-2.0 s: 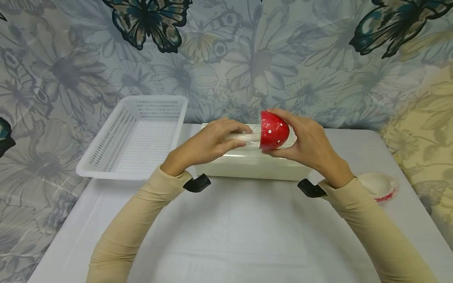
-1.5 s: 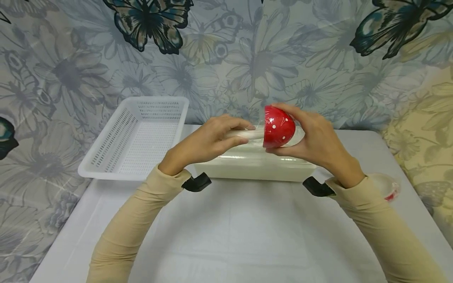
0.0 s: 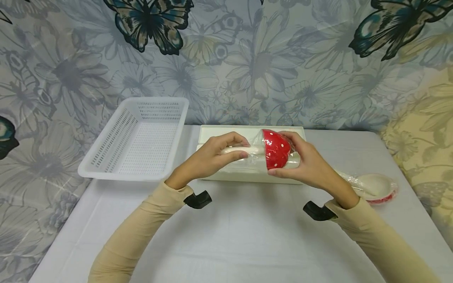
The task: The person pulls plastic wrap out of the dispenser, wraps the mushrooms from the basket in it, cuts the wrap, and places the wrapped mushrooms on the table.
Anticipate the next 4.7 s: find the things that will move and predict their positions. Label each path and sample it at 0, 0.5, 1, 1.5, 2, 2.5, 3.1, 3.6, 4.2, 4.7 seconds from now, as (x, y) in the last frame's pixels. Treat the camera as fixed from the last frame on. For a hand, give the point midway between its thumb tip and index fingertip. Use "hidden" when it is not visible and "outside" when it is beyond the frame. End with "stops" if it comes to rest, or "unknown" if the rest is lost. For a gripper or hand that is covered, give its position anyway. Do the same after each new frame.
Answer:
red polka-dot mushroom bowl with white spoon stem: (270, 150) (270, 167) (266, 187) (259, 196) (258, 198) (252, 197) stops
clear plastic wrap sheet: (253, 160) (252, 172) (249, 184) (250, 185) (250, 186) (252, 186) (251, 185) (247, 186) (249, 181) (249, 181)
left hand: (254, 153) (255, 172) (254, 195) (251, 202) (249, 207) (239, 196) (222, 180) (206, 191) (212, 178) (211, 180)
right hand: (278, 151) (278, 168) (274, 188) (278, 191) (284, 193) (296, 191) (297, 188) (300, 188) (299, 182) (301, 179)

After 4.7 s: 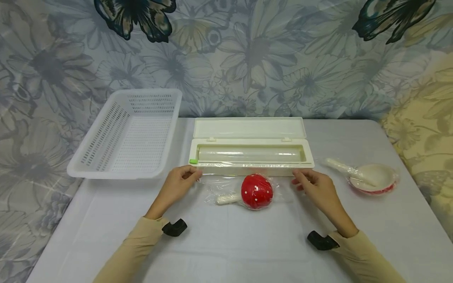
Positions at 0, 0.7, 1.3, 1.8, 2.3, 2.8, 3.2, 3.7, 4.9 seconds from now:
clear plastic wrap sheet: (247, 183) (246, 183) (229, 186) stops
green slide cutter: (193, 161) (193, 161) (193, 161) (193, 161) (193, 161) (192, 161) (195, 161) (226, 162) (305, 163)
left hand: (207, 176) (203, 176) (204, 163) stops
right hand: (300, 173) (304, 175) (281, 161) (237, 160) (210, 163) (199, 162) (203, 161) (235, 163) (314, 165)

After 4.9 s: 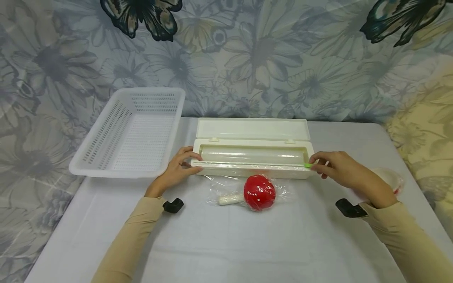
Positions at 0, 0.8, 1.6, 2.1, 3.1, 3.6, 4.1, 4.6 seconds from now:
red polka-dot mushroom bowl with white spoon stem: (255, 193) (255, 193) (255, 193) (255, 193) (255, 199) (261, 202) (260, 204) (264, 205)
clear plastic wrap sheet: (247, 186) (247, 186) (250, 191) (254, 198) (251, 198) (254, 200) (255, 202) (258, 202)
left hand: (207, 165) (211, 169) (215, 177) (225, 215) (234, 204) (231, 199) (239, 202) (240, 205)
right hand: (318, 167) (307, 173) (307, 199) (295, 214) (275, 196) (281, 203) (278, 200) (281, 200)

